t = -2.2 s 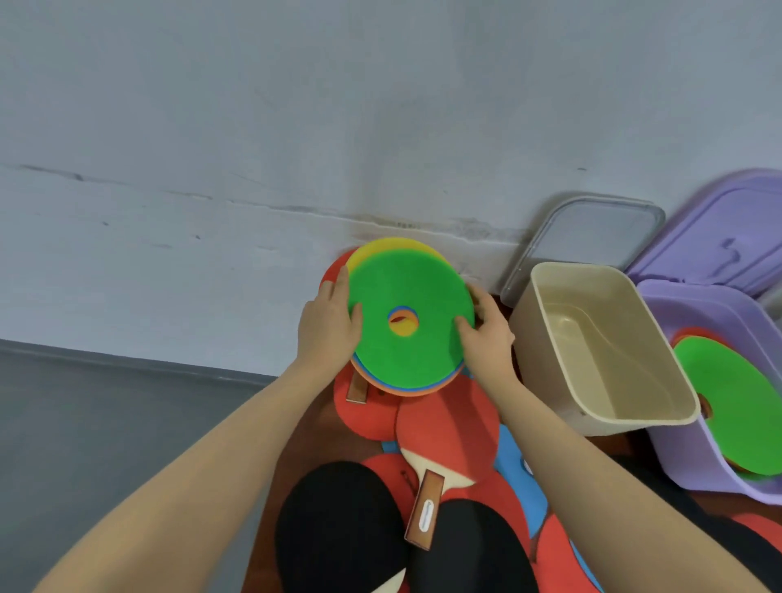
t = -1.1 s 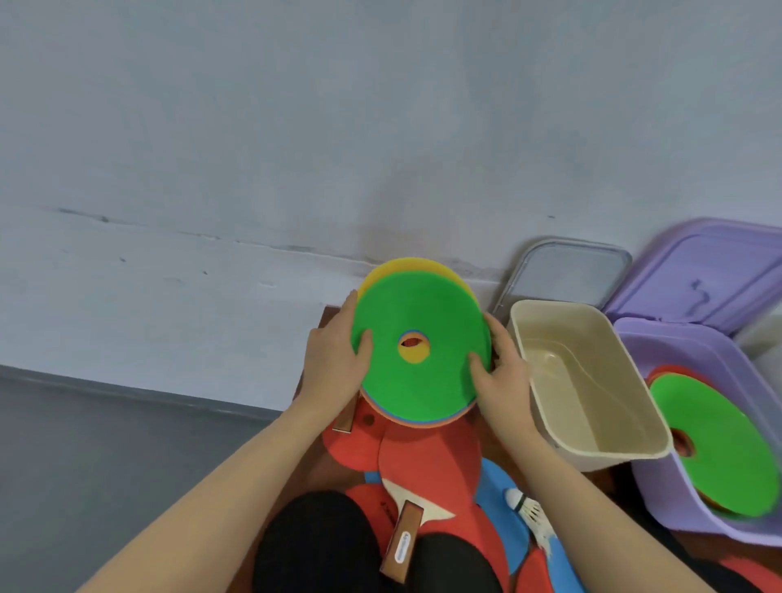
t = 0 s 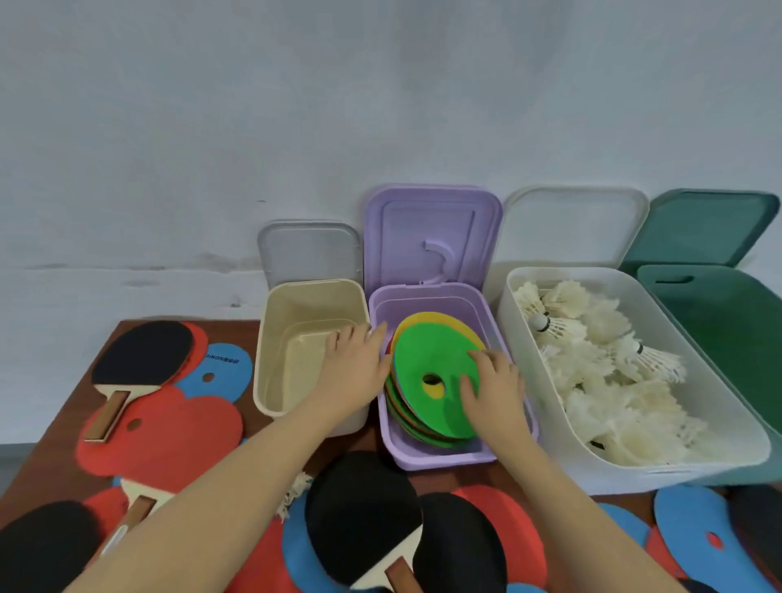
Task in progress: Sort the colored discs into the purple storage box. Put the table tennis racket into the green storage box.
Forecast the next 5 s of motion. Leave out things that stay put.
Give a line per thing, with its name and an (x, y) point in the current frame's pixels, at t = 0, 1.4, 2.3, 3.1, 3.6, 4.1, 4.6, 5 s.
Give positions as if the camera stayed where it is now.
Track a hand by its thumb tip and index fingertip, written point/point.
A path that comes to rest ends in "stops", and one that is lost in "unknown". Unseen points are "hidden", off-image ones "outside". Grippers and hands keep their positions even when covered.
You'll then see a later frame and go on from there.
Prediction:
white shuttlecock: (293, 492) (279, 492) (296, 480) (609, 374) hidden hidden hidden hidden
red table tennis racket: (177, 446) (183, 452) (173, 438) (464, 364) (544, 315) (711, 293) (734, 321) (715, 383)
left hand: (388, 350)/(382, 317) (179, 520)/(162, 468) (190, 508)/(149, 463) (518, 450)/(452, 383) (600, 382)/(537, 328) outside/(721, 311) outside/(759, 335) (776, 381)/(737, 348)
right hand: (464, 381)/(470, 360) (243, 505)/(247, 471) (261, 513)/(262, 467) (616, 402)/(624, 364) (670, 351)/(665, 315) outside outside outside

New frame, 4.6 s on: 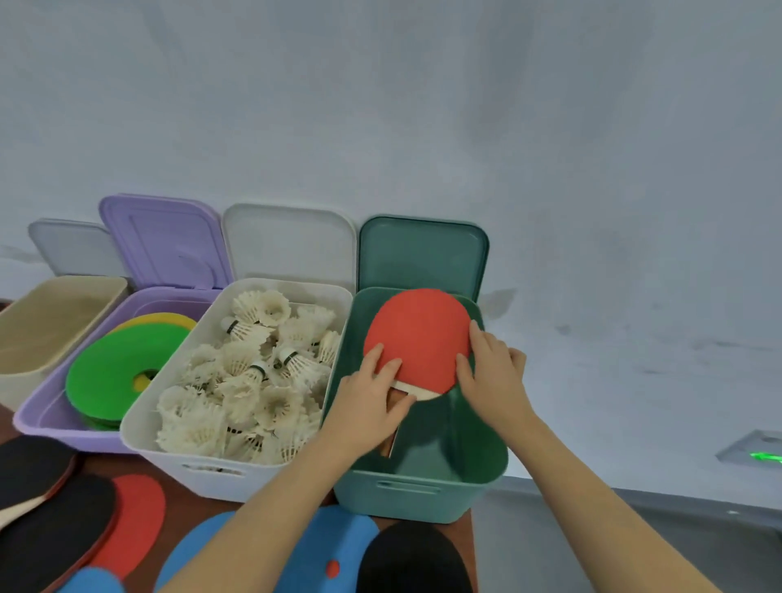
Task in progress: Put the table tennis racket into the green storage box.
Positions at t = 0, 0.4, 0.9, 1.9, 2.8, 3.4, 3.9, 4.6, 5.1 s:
red table tennis racket: (417, 346) (400, 409) (385, 421) stops
black table tennis racket: (413, 562) (413, 562) (413, 562) outside outside outside outside outside (266, 515)
black table tennis racket: outside outside outside outside outside outside outside outside (158, 476)
left hand: (414, 396)/(398, 356) (397, 404)/(388, 369) (353, 458)/(351, 417) outside/(376, 559) outside outside outside outside outside/(153, 485)
right hand: (463, 350)/(470, 318) (447, 376)/(443, 352) (421, 449)/(419, 418) outside/(432, 588) outside outside outside outside outside/(285, 522)

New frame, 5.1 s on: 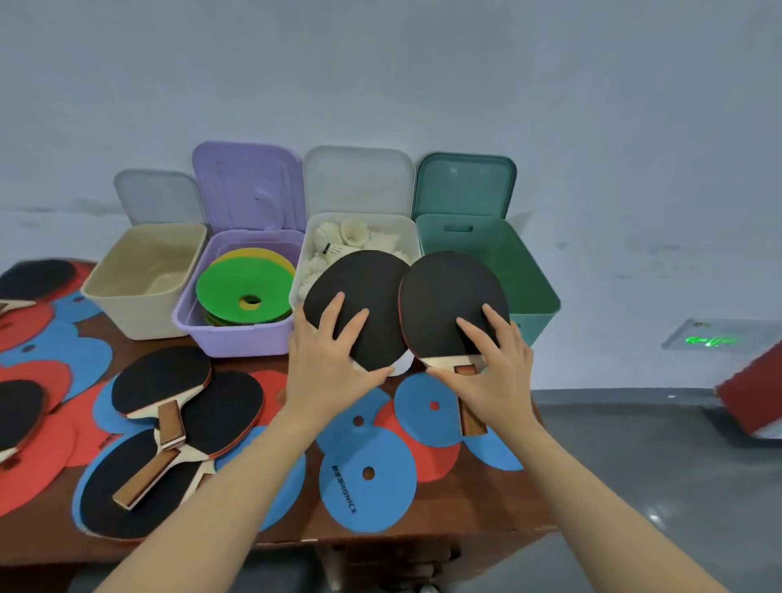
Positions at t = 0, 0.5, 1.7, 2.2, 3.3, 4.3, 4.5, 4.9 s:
black table tennis racket: (452, 311) (488, 219) (464, 289) (464, 289) hidden hidden hidden hidden
black table tennis racket: (357, 313) (388, 211) (479, 255) (468, 285) hidden hidden hidden hidden
black table tennis racket: (161, 384) (161, 384) (161, 384) (161, 384) (170, 384) (161, 403) (162, 403) (169, 401)
black table tennis racket: (220, 413) (220, 413) (220, 413) (220, 413) (220, 413) (228, 419) (229, 417) (239, 412)
left hand: (392, 363)/(362, 314) (420, 244)/(387, 207) (481, 273)/(469, 250) (426, 248)/(420, 227) (175, 405)/(165, 378) (139, 437)/(147, 396) stops
right hand: (431, 364)/(456, 321) (470, 256)/(488, 228) (500, 254)/(499, 241) (461, 251)/(456, 236) (214, 403)/(225, 379) (215, 413)/(236, 391) (170, 432)/(219, 401) (163, 447)/(211, 407)

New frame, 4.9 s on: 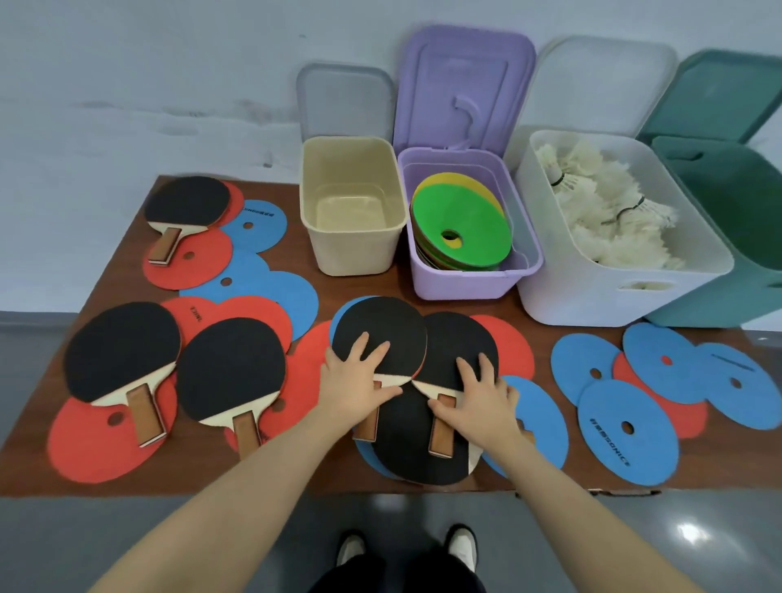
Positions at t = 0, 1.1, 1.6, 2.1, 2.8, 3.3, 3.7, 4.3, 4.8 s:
black table tennis racket: (380, 342) (377, 332) (442, 239) (641, 184) (683, 115) (724, 134) (750, 169) (708, 236) (708, 236)
black table tennis racket: (455, 357) (464, 350) (533, 264) (667, 208) (705, 178) (640, 253) (640, 253) hidden hidden
left hand: (399, 386)/(386, 337) (400, 379)/(377, 325) (499, 309)/(452, 248) (728, 257)/(660, 188) (742, 161)/(700, 107) (777, 175)/(744, 124) outside/(754, 163) (755, 196)/(740, 166) (671, 229)/(628, 208)
right hand: (432, 398)/(457, 356) (440, 395)/(471, 347) (543, 342)/(565, 281) (724, 296)/(773, 223) (752, 199)/outside outside outside outside/(770, 187) (717, 227)/(690, 209)

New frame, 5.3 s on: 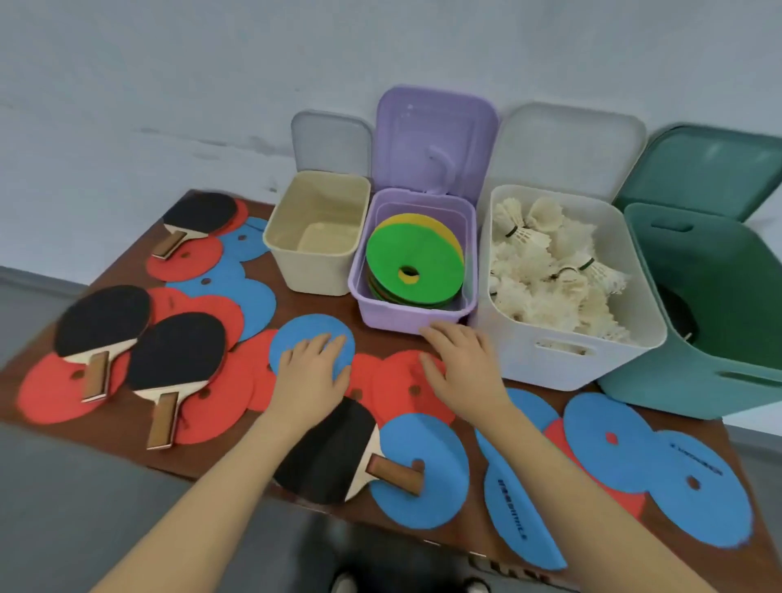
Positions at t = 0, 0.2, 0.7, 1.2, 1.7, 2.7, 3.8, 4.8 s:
black table tennis racket: (330, 452) (330, 452) (324, 447) (276, 395) (253, 356) (289, 363) (501, 309) (707, 258)
black table tennis racket: (176, 357) (176, 357) (176, 357) (176, 357) (179, 353) (213, 347) (372, 256) (588, 183)
left hand: (346, 371)/(340, 344) (322, 420)/(313, 382) (314, 459)/(302, 411) (260, 399)/(261, 363) (200, 373)/(182, 339) (224, 380)/(215, 331) (417, 320)/(380, 254) (647, 222)/(608, 174)
right hand: (423, 355)/(422, 335) (365, 435)/(367, 388) (342, 504)/(327, 426) (289, 457)/(284, 392) (236, 405)/(261, 359) (262, 403)/(300, 364) (472, 372)/(500, 317) (683, 300)/(709, 263)

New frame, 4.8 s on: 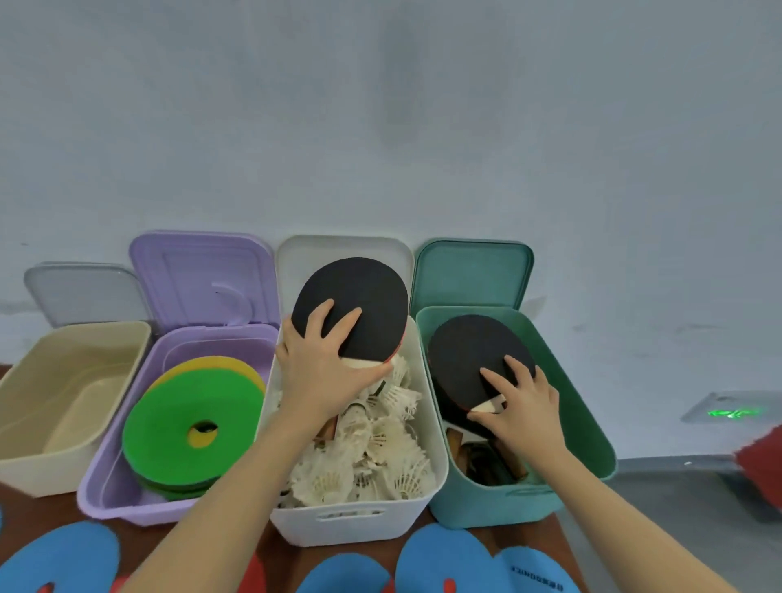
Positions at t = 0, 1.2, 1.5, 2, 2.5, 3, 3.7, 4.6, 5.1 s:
black table tennis racket: (349, 314) (482, 398) (486, 404) (486, 404) hidden hidden hidden hidden hidden
left hand: (389, 361)/(357, 308) (490, 388)/(473, 352) (428, 401)/(413, 365) (137, 565)/(143, 511) outside outside outside outside outside
right hand: (471, 410)/(485, 365) (527, 386)/(512, 366) (472, 411)/(460, 388) (242, 527)/(244, 490) outside/(22, 556) outside outside outside outside

